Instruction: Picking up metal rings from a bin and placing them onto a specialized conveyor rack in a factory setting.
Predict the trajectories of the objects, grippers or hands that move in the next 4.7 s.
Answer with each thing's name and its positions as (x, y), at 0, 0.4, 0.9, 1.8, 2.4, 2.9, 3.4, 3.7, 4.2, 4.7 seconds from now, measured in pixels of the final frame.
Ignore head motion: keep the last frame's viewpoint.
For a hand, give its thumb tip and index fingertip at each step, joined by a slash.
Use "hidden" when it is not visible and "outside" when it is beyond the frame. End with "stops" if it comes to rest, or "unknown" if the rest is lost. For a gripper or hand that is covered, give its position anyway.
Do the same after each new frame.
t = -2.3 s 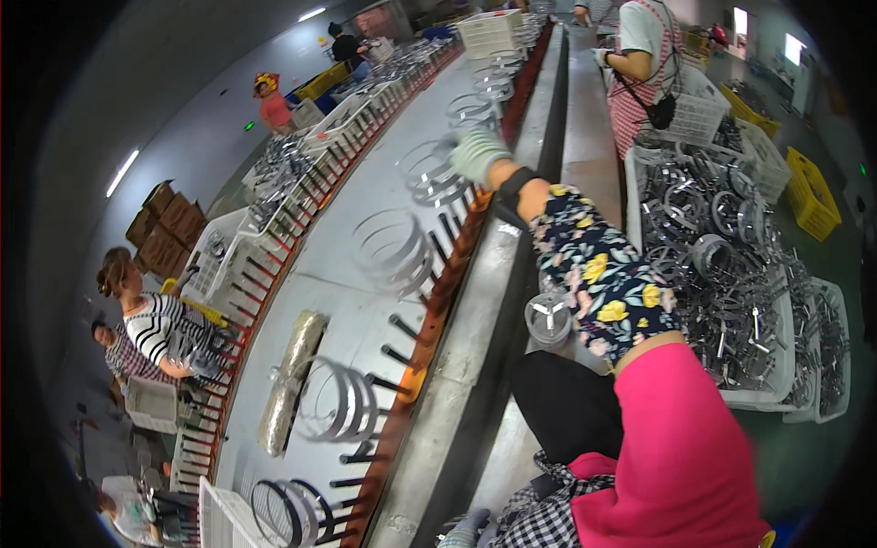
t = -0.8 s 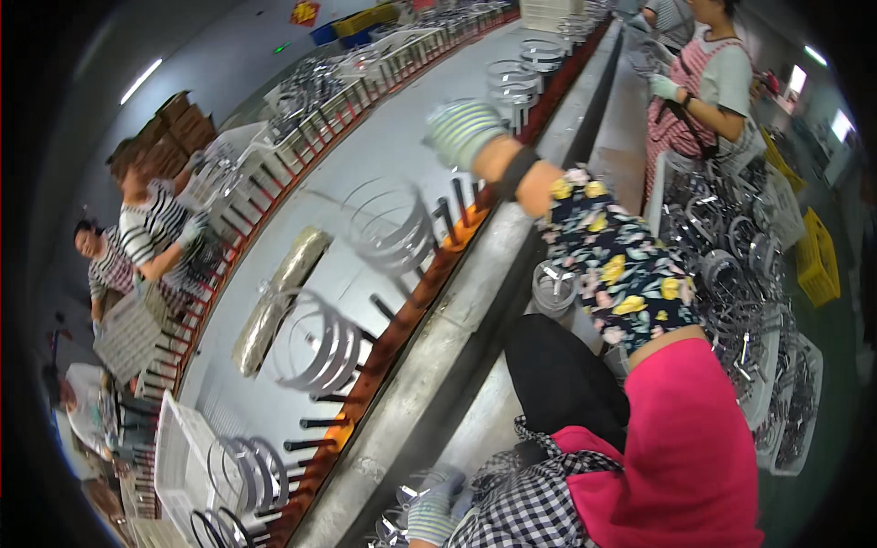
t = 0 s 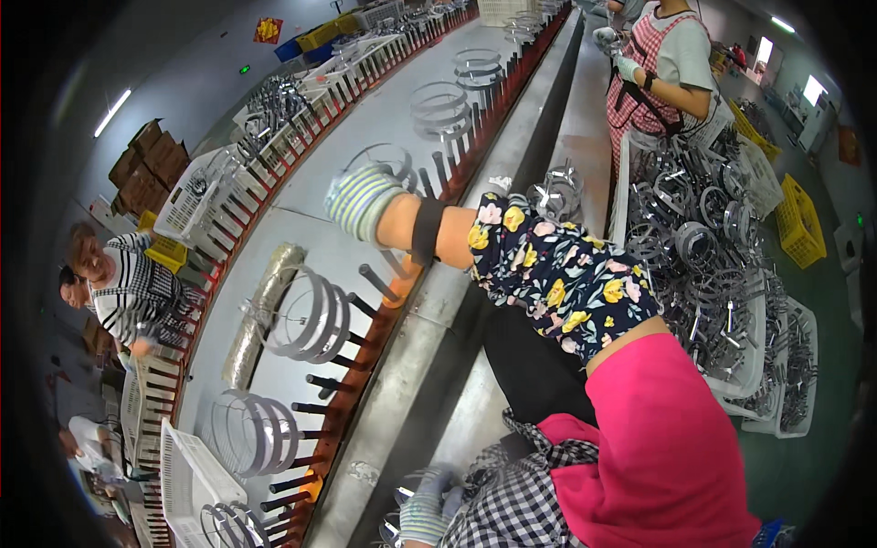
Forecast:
silver three-ring metal frame: (529, 272) (529, 272) (529, 272) (529, 272) (524, 278) (522, 285) (530, 277) (525, 282) (463, 361) (443, 383)
pink-tinted three-ring metal frame: hidden (539, 243) (528, 137) (483, 104) (382, 203) stops
left hand: (458, 492)/(448, 475) (463, 477)/(459, 472) (475, 425)/(467, 410) (456, 398)/(451, 386) (470, 464)/(463, 448) (465, 461)/(466, 447) (481, 459)/(477, 440) (478, 464)/(469, 448) (413, 446)/(393, 424) (383, 437)/(386, 416)
right hand: (350, 204)/(352, 198) (524, 254)/(520, 248) (560, 146)/(559, 136) (480, 133)/(481, 130) (500, 318)/(492, 310) (497, 309)/(501, 306) (521, 293)/(521, 291) (535, 278)/(532, 269) (485, 389)/(467, 371) (476, 389)/(462, 384)

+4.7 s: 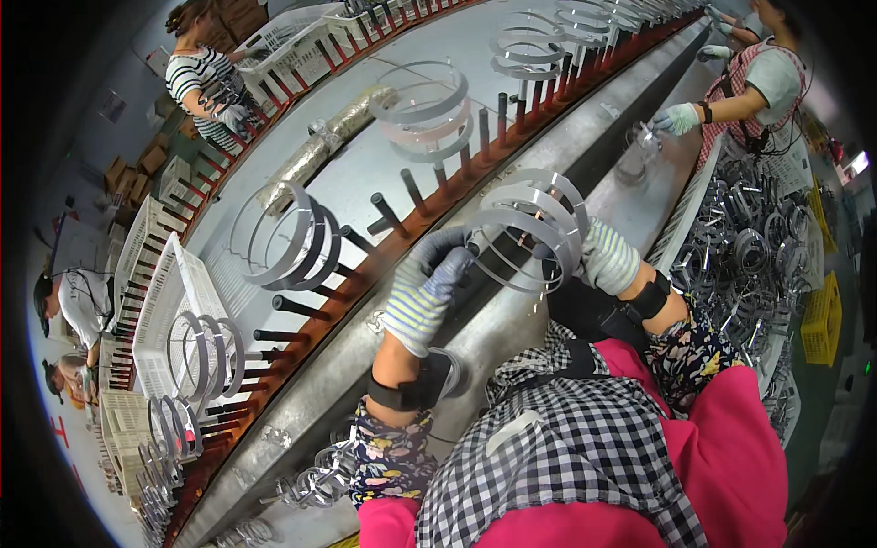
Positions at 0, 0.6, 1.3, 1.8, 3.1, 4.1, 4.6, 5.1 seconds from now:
silver three-ring metal frame: (529, 230) (508, 216) (512, 212) (519, 213) (611, 184) (644, 174) stops
left hand: (462, 247)/(466, 235) (524, 286)/(505, 259) (504, 280)/(492, 263) (478, 271)/(472, 243) (509, 294)/(493, 277) (515, 346)/(505, 324) (507, 364)/(495, 340) (495, 379)/(486, 361)
right hand: (555, 251)/(542, 243) (549, 221)/(537, 223) (546, 229)/(531, 235) (539, 237)/(525, 242) (614, 194)/(621, 194) (592, 42)/(586, 27) (568, 54)/(563, 50) (575, 150)/(574, 129)

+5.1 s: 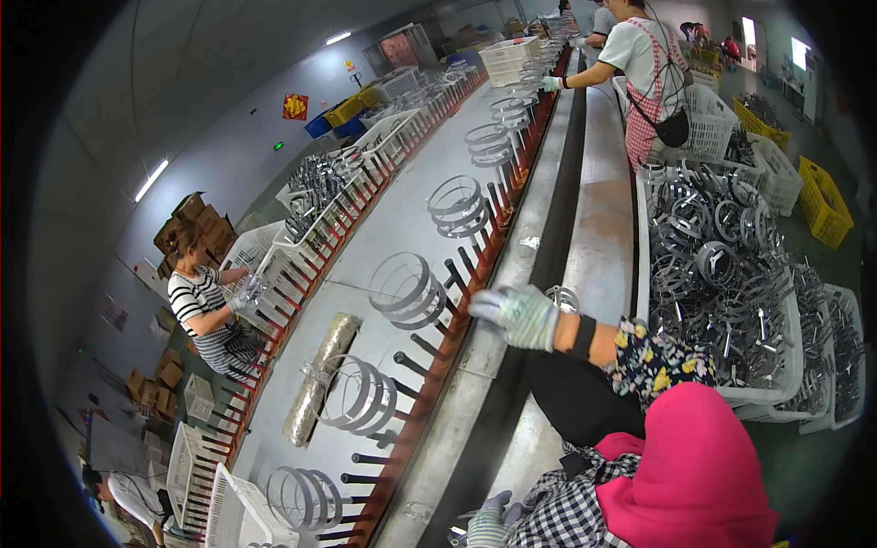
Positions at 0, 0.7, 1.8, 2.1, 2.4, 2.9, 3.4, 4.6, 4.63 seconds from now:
right hand: (484, 325)/(476, 309) (498, 234)/(498, 227) (448, 201)/(447, 200) (427, 225)/(434, 223) (402, 252)/(423, 247) (453, 315)/(458, 317) (426, 254)/(424, 243) (360, 382)/(353, 372) (359, 386)/(350, 373)

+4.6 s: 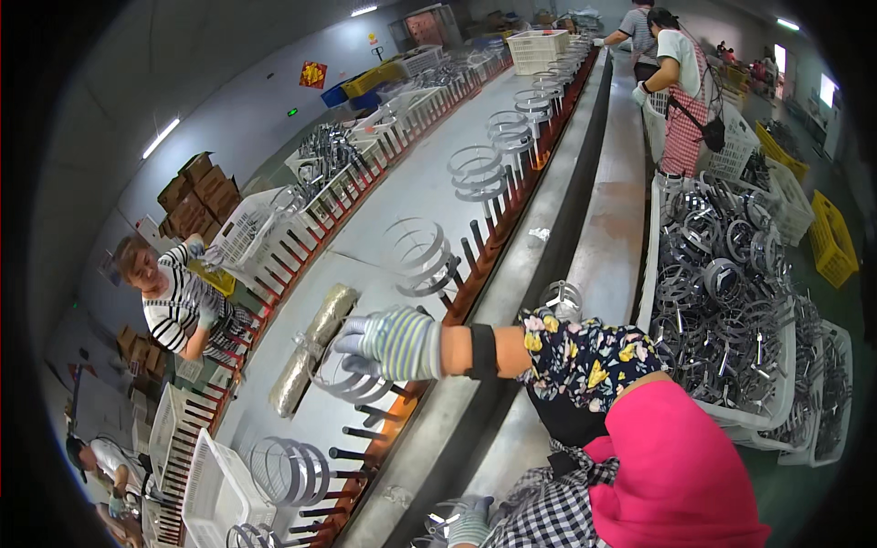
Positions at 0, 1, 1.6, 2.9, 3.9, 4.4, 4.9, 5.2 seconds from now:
left hand: (493, 513)/(487, 502) (487, 497)/(487, 494) (485, 495)/(483, 492) (498, 508)/(485, 492) (432, 379)/(423, 370) (416, 366)/(404, 362) (389, 403)/(383, 400) (433, 424)/(419, 414)
right hand: (360, 362)/(351, 347) (530, 401)/(529, 398) (525, 404)/(523, 400) (519, 391)/(520, 392) (520, 379)/(519, 381) (522, 374)/(523, 374) stops

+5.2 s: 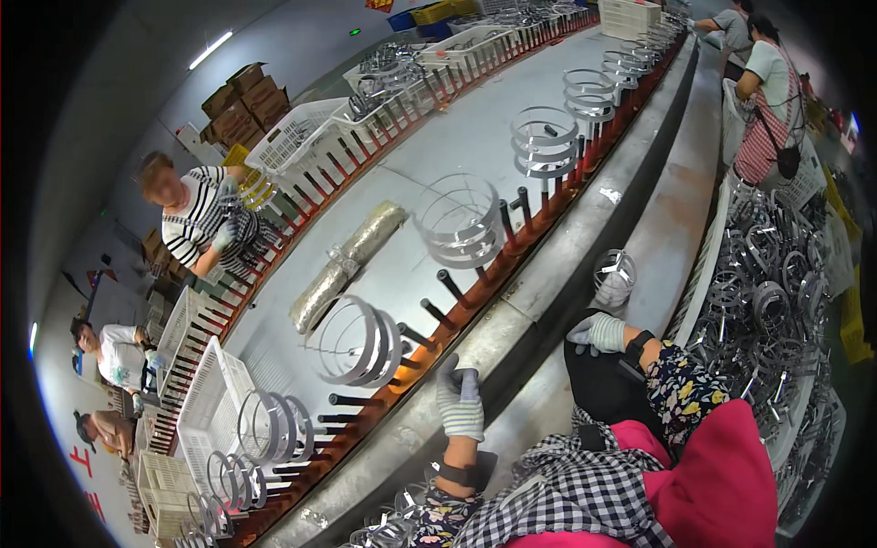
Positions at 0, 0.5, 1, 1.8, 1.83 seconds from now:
left hand: (467, 371)/(451, 357) (468, 389)/(458, 376) (480, 442)/(474, 431) (497, 450)/(492, 438) (498, 450)/(492, 439)
right hand: (573, 337)/(571, 339) (566, 314)/(564, 318) (584, 168)/(578, 169) (523, 196)/(519, 173) (512, 203)/(505, 178)

